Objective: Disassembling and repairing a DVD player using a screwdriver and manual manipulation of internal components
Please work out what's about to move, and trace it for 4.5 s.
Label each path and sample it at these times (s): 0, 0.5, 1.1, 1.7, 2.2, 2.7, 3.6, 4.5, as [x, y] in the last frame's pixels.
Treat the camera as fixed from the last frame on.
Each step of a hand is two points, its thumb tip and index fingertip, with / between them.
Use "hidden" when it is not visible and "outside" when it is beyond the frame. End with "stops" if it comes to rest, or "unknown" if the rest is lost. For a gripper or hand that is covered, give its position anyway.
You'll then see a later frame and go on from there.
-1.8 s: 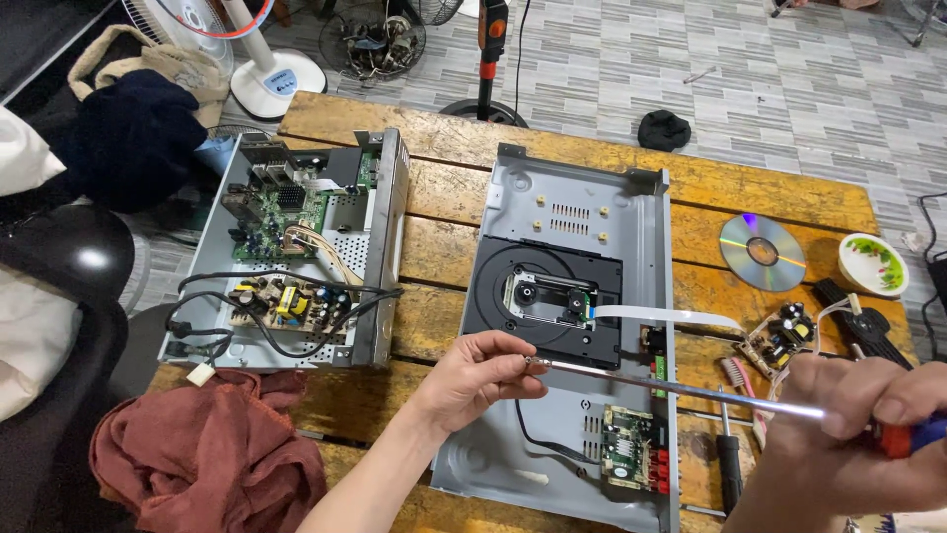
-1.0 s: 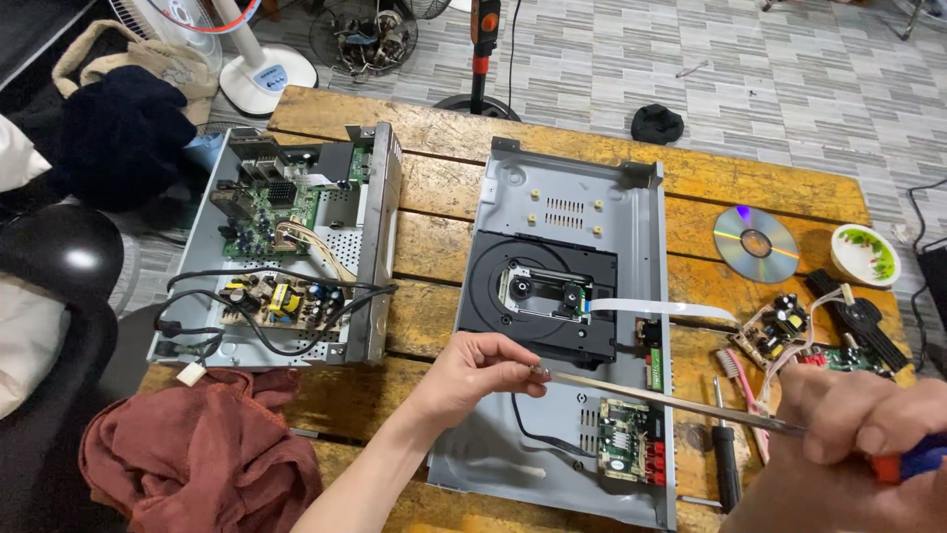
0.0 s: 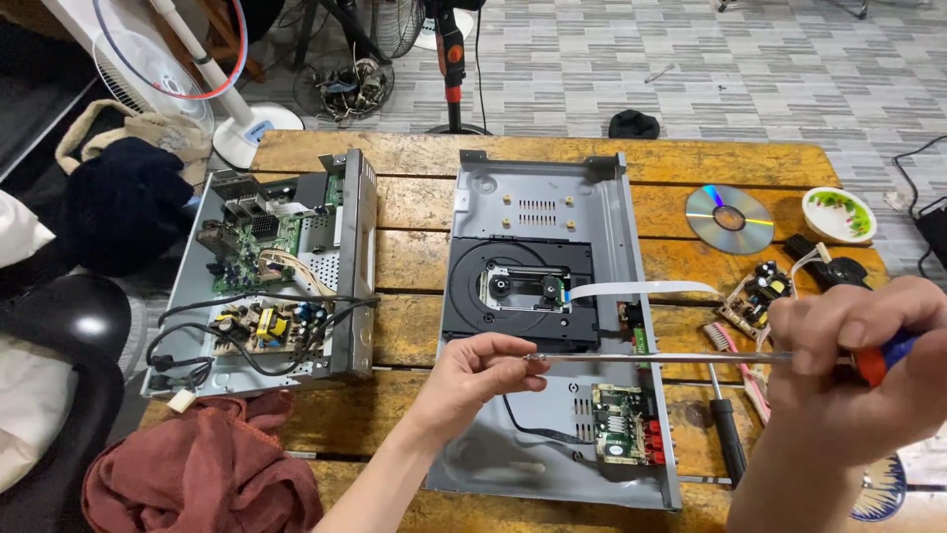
orange and blue screwdriver: [864, 363] [871, 334] [835, 296] [789, 287] [780, 287] [783, 287] [772, 263] [725, 224]
small metal screw: [533, 357] [590, 366] [583, 355] [575, 341] [577, 341] [583, 340] [584, 338] [580, 354]
left hand: [523, 367]/[534, 350] [499, 334]/[489, 304] [501, 348]/[496, 305] [503, 344]/[500, 311] [503, 344]/[500, 310] [502, 343]/[501, 308] [502, 343]/[500, 310] [500, 343]/[503, 316]
right hand: [945, 334]/[864, 341] [842, 303]/[875, 301] [806, 258]/[772, 297] [715, 275]/[696, 301] [703, 277]/[692, 303] [710, 277]/[692, 301] [693, 278]/[678, 291] [647, 274]/[651, 251]

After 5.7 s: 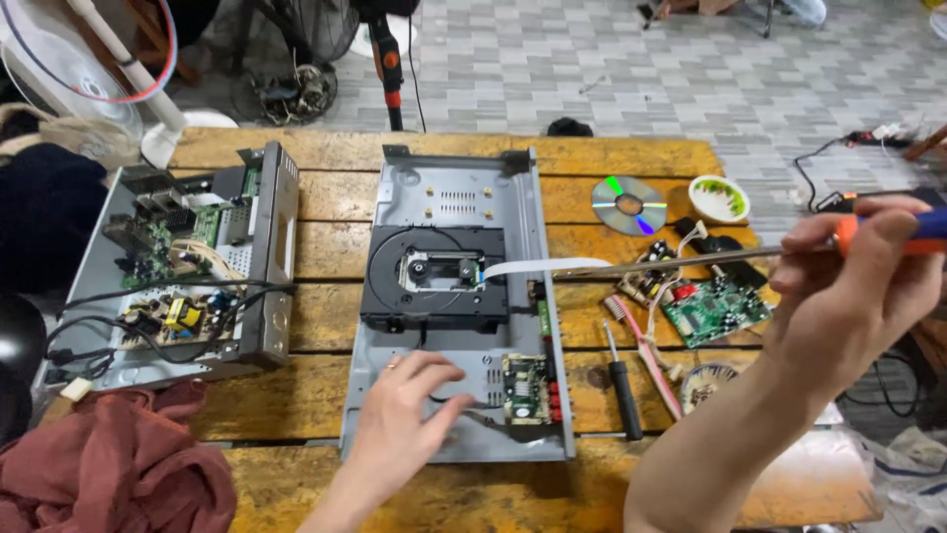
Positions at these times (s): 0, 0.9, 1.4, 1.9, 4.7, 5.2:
orange and blue screwdriver: [843, 235] outside outside outside hidden hidden
grey DVD player chassis with black disc drive: [456, 290] [438, 284] [431, 286] [439, 288] [535, 317] [544, 329]
small metal screw: [555, 274] [684, 252] [703, 259] hidden hidden hidden
left hand: [480, 402]/[470, 385] [562, 269]/[531, 281] [553, 253]/[522, 245] [546, 247]/[527, 233] [474, 395]/[480, 408] [482, 414]/[490, 431]
right hand: [891, 210]/[859, 212] outside outside outside unknown

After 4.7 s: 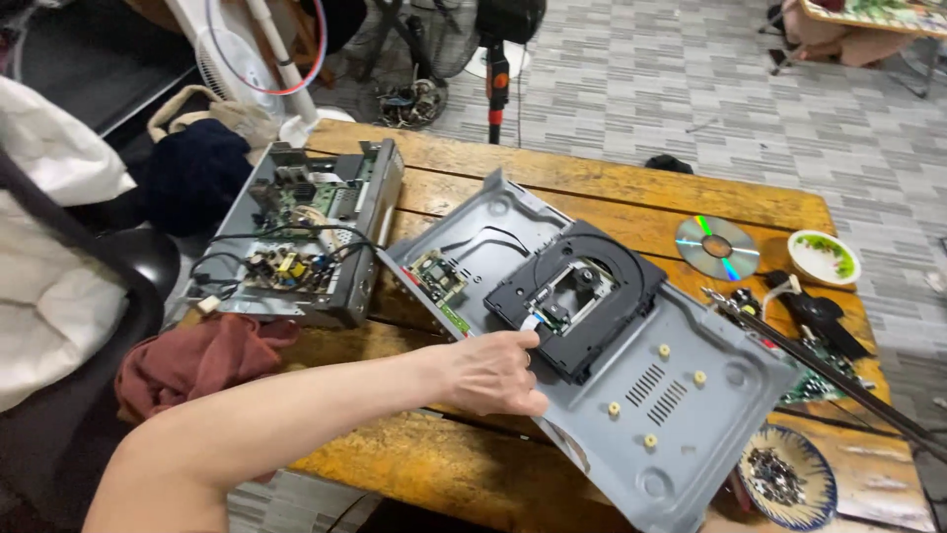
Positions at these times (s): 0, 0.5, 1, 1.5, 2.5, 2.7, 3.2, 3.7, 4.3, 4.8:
orange and blue screwdriver: hidden hidden [849, 428] [810, 340] [653, 261] [654, 290] [651, 285] [678, 304] [655, 280] [634, 276]
grey DVD player chassis with black disc drive: [592, 332] [598, 343] [571, 319] [553, 323] [547, 329] stops
small metal screw: hidden hidden [624, 339] [563, 361] [505, 346] [494, 343] [494, 338] [524, 326] [526, 300] [510, 305]
left hand: [518, 389]/[522, 401] [522, 407]/[526, 422] [491, 367]/[478, 380] [475, 363]/[455, 372] [484, 356]/[509, 337] [509, 378]/[533, 340] [509, 381]/[542, 337] [517, 394]/[548, 325] [518, 379]/[544, 318] [517, 380]/[541, 319]

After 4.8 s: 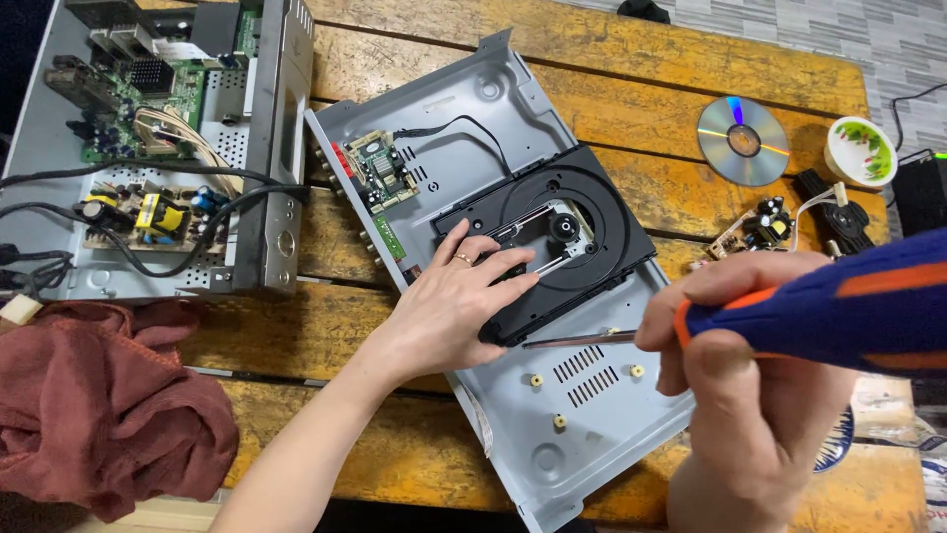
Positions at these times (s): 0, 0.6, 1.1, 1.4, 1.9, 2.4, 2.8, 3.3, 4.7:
orange and blue screwdriver: [777, 318] [788, 308] [776, 326] [811, 390] [804, 368] [795, 368] [792, 370] [794, 376] [709, 216]
left hand: [501, 351]/[531, 277] [499, 350]/[531, 279] [501, 349]/[532, 277] [501, 350]/[531, 276] [500, 348]/[531, 276] [503, 346]/[531, 275] [503, 348]/[531, 276] [502, 348]/[531, 275] [597, 307]/[653, 239]
right hand: [725, 327]/[716, 296] [727, 319]/[716, 288] [698, 345]/[691, 311] [772, 407]/[769, 352] [750, 400]/[741, 336] [742, 398]/[731, 337] [734, 401]/[725, 342] [717, 401]/[712, 343] [562, 292]/[645, 276]

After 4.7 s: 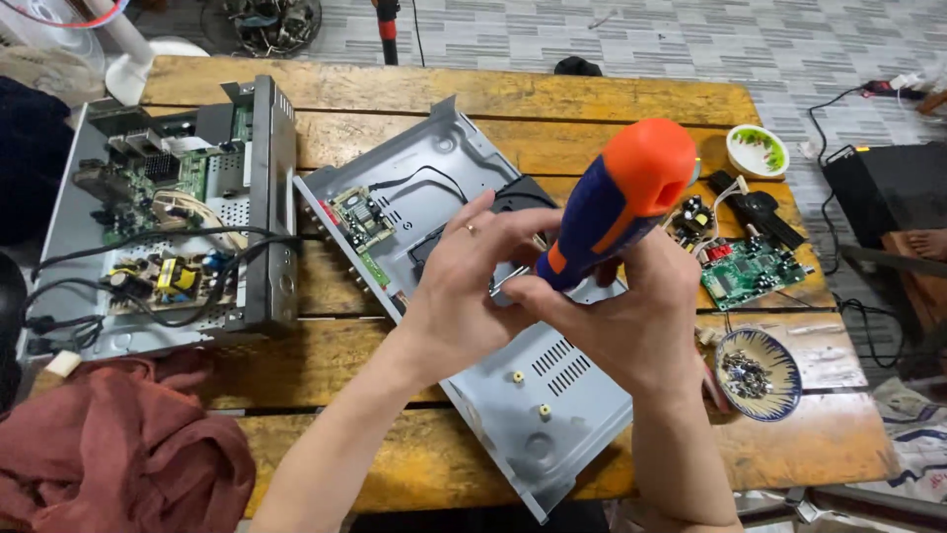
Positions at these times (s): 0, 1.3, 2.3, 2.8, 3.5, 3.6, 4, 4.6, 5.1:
orange and blue screwdriver: [604, 207] [567, 252] [589, 226] [592, 245] [585, 262] [586, 252] [573, 262] [561, 277] [562, 260]
left hand: [541, 290]/[563, 227] [574, 324]/[551, 270] [566, 298]/[557, 224] [585, 314]/[566, 247] [572, 323]/[580, 302] [574, 318]/[586, 295] [551, 327]/[557, 289] [548, 326]/[540, 306] [563, 323]/[558, 307]
right hand: [512, 283]/[569, 259] [576, 293]/[574, 232] [587, 271]/[545, 217] [590, 295]/[540, 203] [581, 305]/[562, 232] [584, 303]/[559, 222] [569, 310]/[585, 199] [534, 322]/[515, 245] [530, 318]/[500, 235]

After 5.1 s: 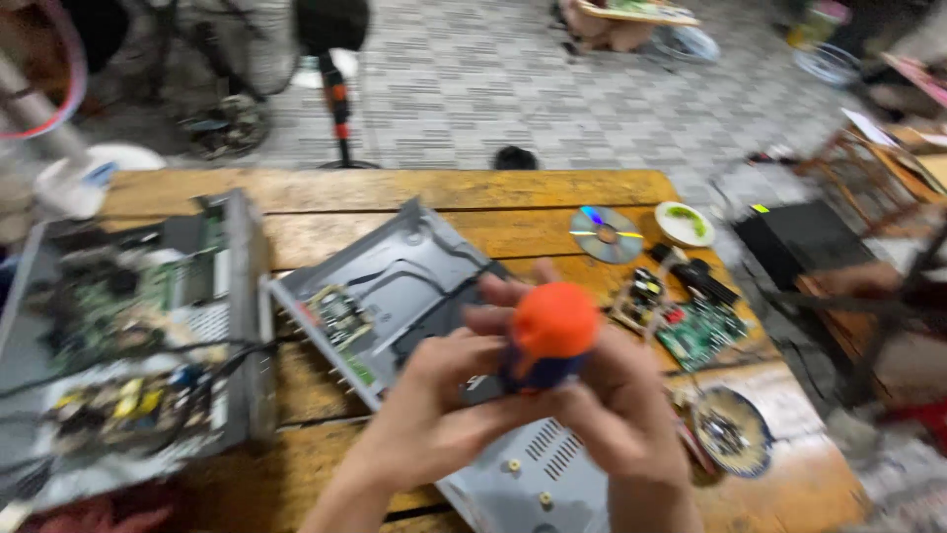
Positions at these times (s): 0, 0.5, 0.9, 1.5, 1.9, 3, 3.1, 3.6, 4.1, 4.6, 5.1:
orange and blue screwdriver: [546, 343] [576, 316] [572, 297] [547, 310] [545, 328] [538, 329] [536, 321] [545, 329] [498, 350] [530, 353] [527, 328]
left hand: [553, 400]/[544, 385] [556, 390]/[555, 343] [540, 381]/[538, 310] [530, 391]/[534, 329] [526, 404]/[539, 363] [540, 389]/[538, 383] [537, 385]/[544, 386] [546, 388]/[536, 378] [506, 402]/[507, 395] [548, 389]/[523, 318] [568, 393]/[562, 307]
right hand: [532, 402]/[492, 327] [551, 364]/[600, 251] [533, 329]/[611, 275] [526, 330]/[555, 268] [532, 328]/[562, 263] [556, 386]/[535, 294] [533, 366]/[534, 289] [562, 393]/[538, 241] [500, 379]/[538, 267] [533, 437]/[499, 325] [450, 430]/[473, 366]

